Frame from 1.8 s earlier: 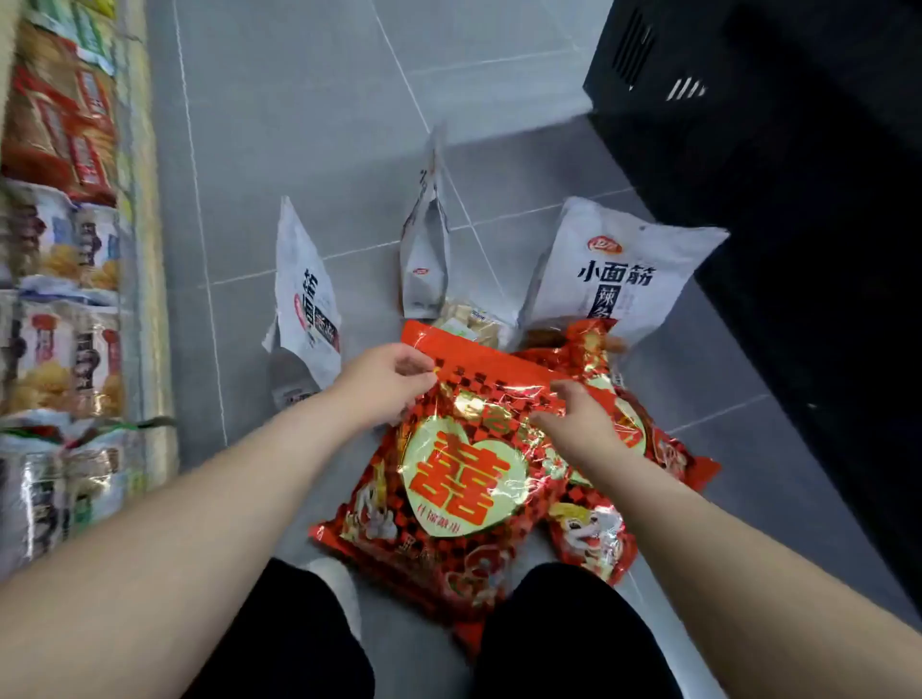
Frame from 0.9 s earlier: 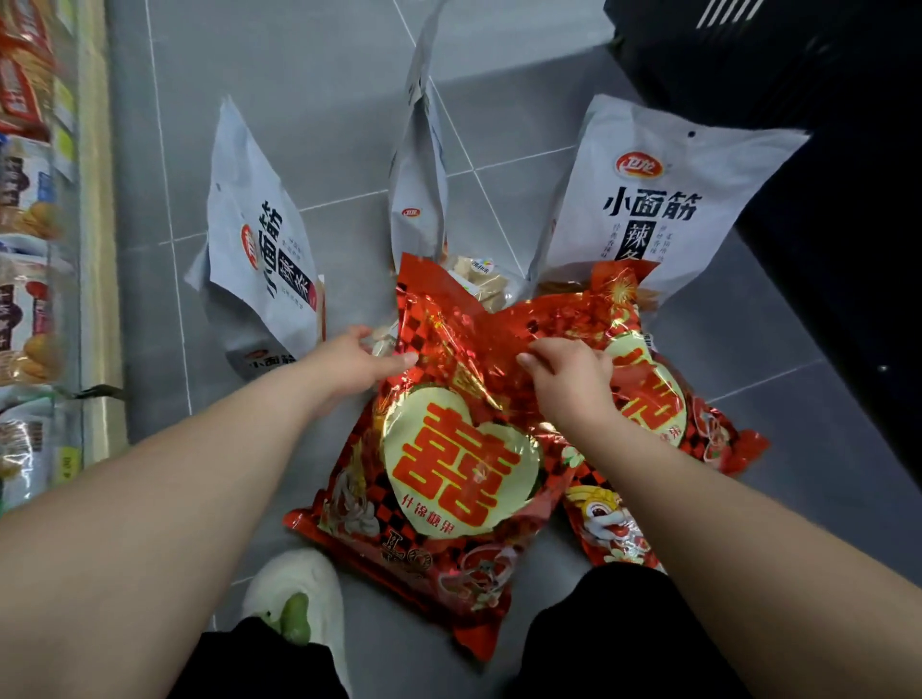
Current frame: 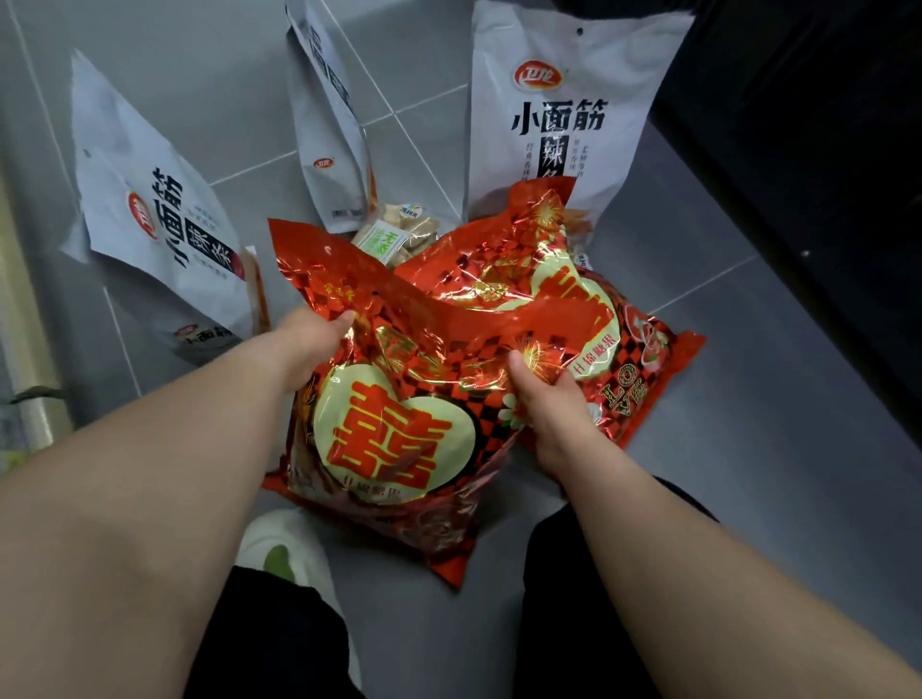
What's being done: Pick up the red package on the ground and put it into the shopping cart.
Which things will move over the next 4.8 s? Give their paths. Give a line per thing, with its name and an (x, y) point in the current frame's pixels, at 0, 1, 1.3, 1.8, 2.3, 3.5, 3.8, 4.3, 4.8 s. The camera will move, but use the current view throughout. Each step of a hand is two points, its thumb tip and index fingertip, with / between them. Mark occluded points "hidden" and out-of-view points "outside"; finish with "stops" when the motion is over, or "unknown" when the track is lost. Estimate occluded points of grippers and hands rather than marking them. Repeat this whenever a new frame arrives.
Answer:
red candy bag with heart design: (411, 404) outside hidden hidden hidden hidden hidden hidden hidden
left hand: (353, 306)/(329, 324) outside unknown
right hand: (498, 355)/(525, 369) outside unknown

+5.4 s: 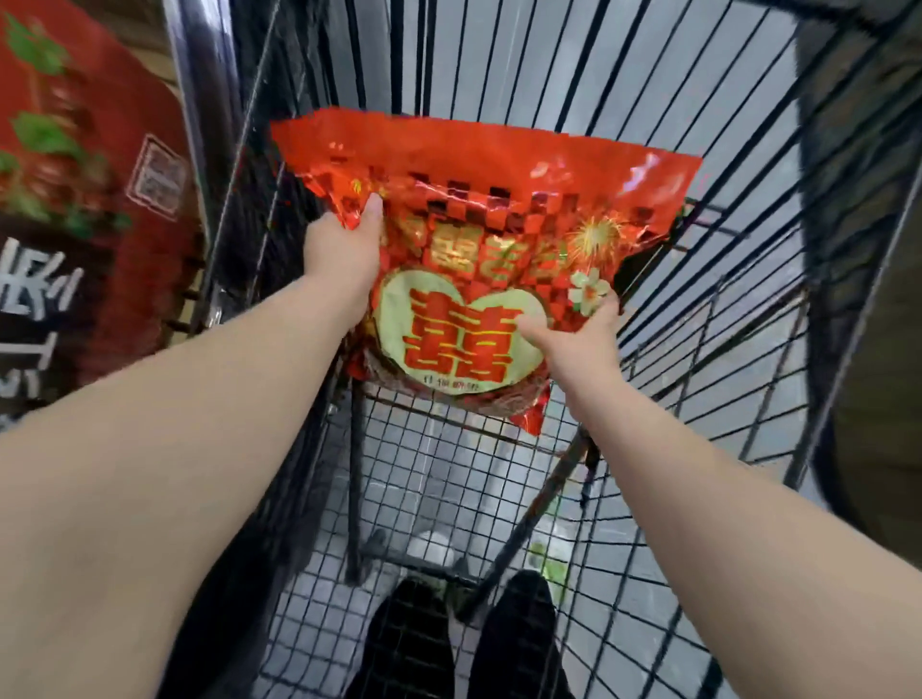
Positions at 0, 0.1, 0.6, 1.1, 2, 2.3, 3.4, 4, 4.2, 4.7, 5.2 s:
left hand: (374, 191)/(368, 218) (399, 209)/(363, 216) (382, 314)/(364, 292) outside unknown
right hand: (514, 311)/(592, 288) (524, 312)/(596, 296) (522, 339)/(569, 333) outside unknown

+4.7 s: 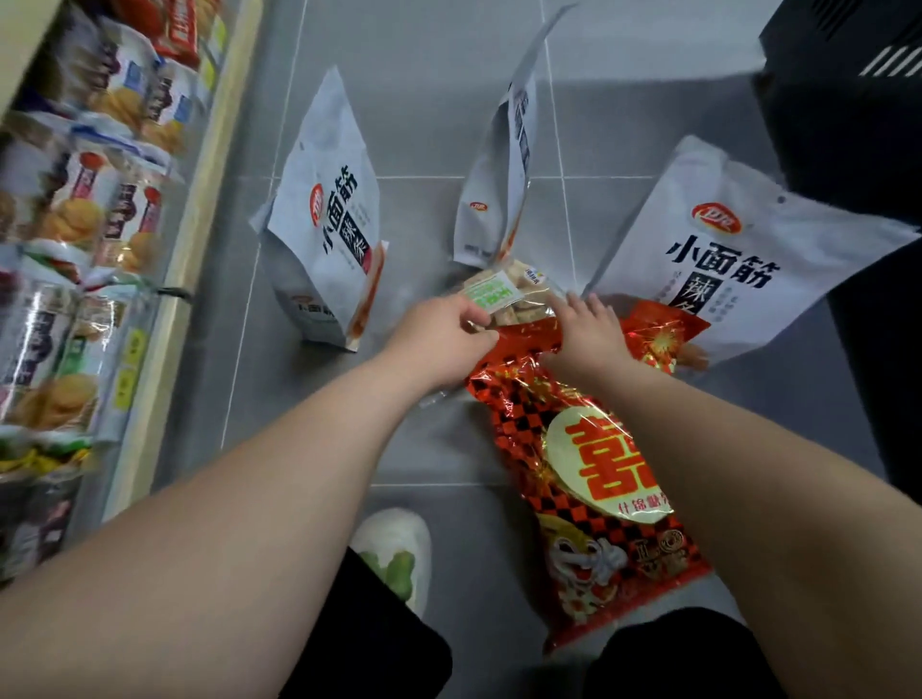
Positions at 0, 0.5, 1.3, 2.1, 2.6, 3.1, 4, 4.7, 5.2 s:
red candy bag with heart design: (594, 464) (595, 470) (728, 494) (643, 457) (603, 452) (908, 419) hidden hidden hidden
left hand: (500, 329)/(491, 319) (512, 333)/(499, 319) (668, 392)/(650, 388) (585, 348)/(571, 359) (538, 341)/(524, 350) (756, 165)/(730, 217) unknown
right hand: (539, 356)/(551, 289) (564, 359)/(553, 360) (802, 400)/(810, 382) (700, 473)/(689, 442) (674, 460)/(675, 471) outside unknown

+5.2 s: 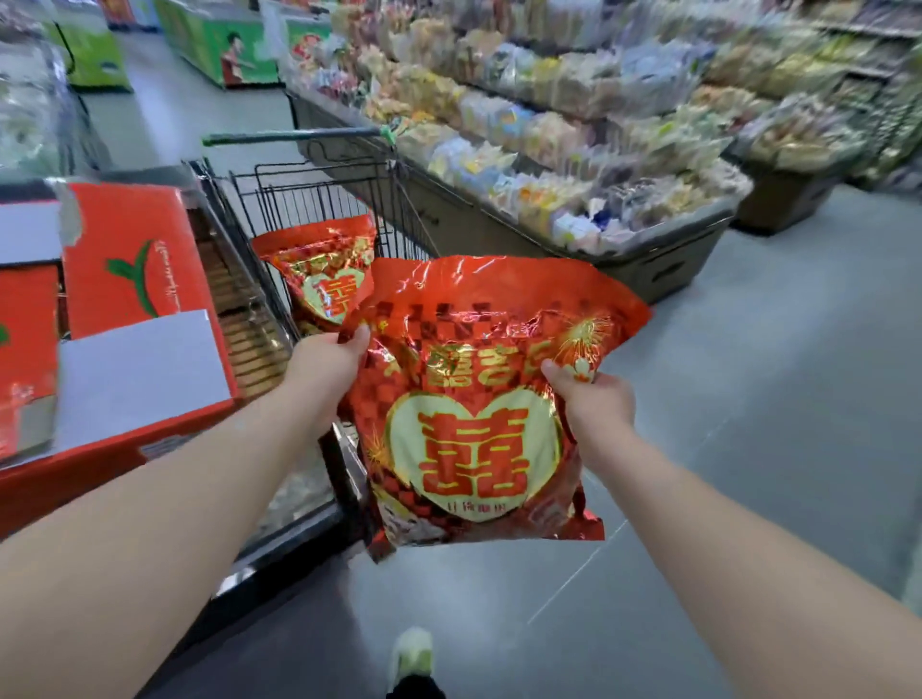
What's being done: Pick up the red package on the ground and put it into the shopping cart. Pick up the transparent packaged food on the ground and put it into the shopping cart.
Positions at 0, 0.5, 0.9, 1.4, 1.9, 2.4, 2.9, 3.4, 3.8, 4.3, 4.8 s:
red candy bag with heart design: (475, 406) (478, 261) (434, 222) (368, 237) (349, 288) (348, 289) (380, 264) (380, 264) hidden hidden hidden
left hand: (370, 320)/(375, 342) (400, 201)/(407, 219) (350, 178)/(360, 201) (299, 212)/(307, 235) (299, 272)/(306, 282) (300, 272)/(291, 285) (346, 258)/(340, 257) (328, 325)/(327, 317) outside unknown
right hand: (541, 358)/(552, 379) (518, 227)/(525, 241) (455, 180)/(465, 194) (394, 217)/(404, 230) (375, 273)/(388, 286) (374, 278)/(391, 300) (404, 256)/(405, 261) (370, 292)/(364, 297) outside/(108, 694) unknown

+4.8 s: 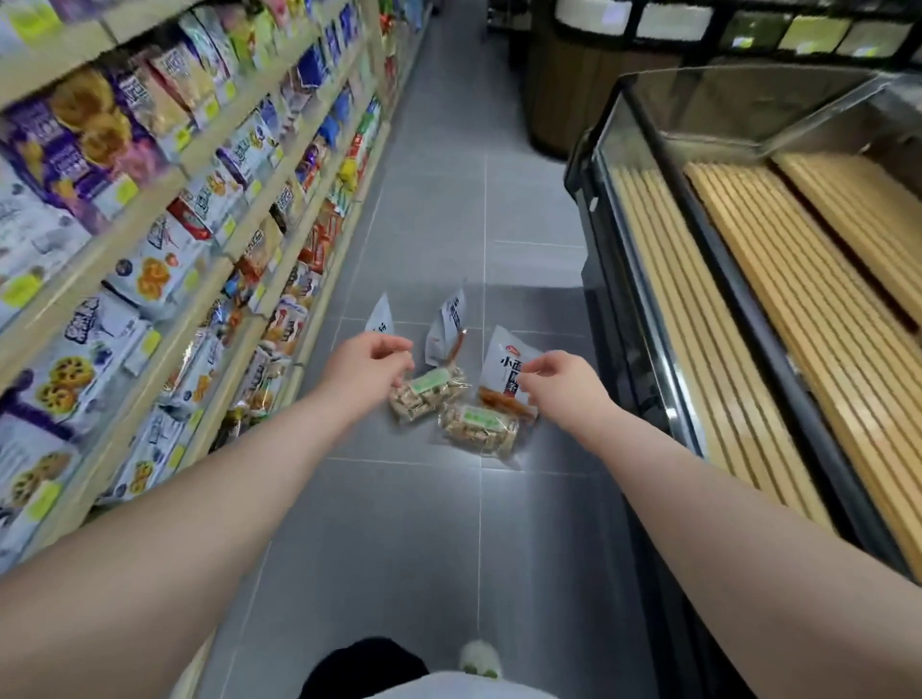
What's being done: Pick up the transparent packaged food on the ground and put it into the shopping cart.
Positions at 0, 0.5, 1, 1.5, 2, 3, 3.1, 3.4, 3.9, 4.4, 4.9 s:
transparent snack pack with green label: (480, 427) (480, 427) (480, 427) (480, 427) (479, 422) (480, 374) (487, 364) (515, 314) (582, 274) (690, 491) hidden
left hand: (407, 359)/(413, 346) (424, 262)/(429, 258) (455, 339)/(458, 335) (466, 376)/(467, 376) (443, 398)/(444, 397) (465, 357)/(464, 354) (474, 342)/(472, 340) (495, 279)/(493, 283) (552, 207)/(545, 224) (696, 390)/(698, 355) unknown
right hand: (524, 379)/(519, 373) (494, 278)/(495, 280) (491, 360)/(492, 360) (473, 422)/(480, 399) (469, 437)/(479, 408) (483, 383)/(493, 358) (487, 372)/(504, 349) (525, 359)/(563, 307) (624, 320)/(652, 285) (687, 583)/(757, 578) unknown

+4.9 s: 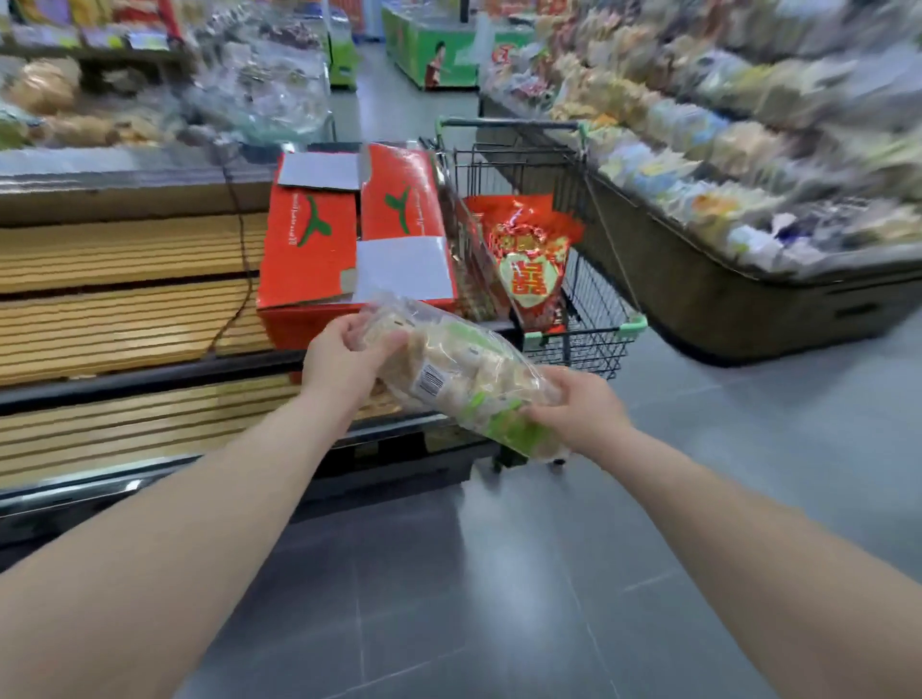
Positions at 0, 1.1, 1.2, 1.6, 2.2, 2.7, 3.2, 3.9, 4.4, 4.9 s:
transparent snack pack with green label: (461, 379) (632, 254) (633, 255) (624, 280) (578, 278) (567, 294) (567, 307) (567, 307) hidden hidden
left hand: (406, 327)/(378, 313) (618, 200)/(602, 205) (617, 201)/(591, 201) (597, 223)/(570, 219) (546, 263)/(530, 243) (536, 274)/(525, 247) (551, 237)/(541, 230) (607, 207)/(598, 204) (494, 399)/(482, 392) outside
right hand: (521, 409)/(519, 375) (670, 256)/(657, 225) (668, 249)/(653, 225) (640, 248)/(631, 252) (596, 261)/(588, 251) (562, 297)/(557, 277) (575, 243)/(573, 244) (616, 195)/(607, 199) (491, 349)/(481, 352) (164, 651)/(142, 660)

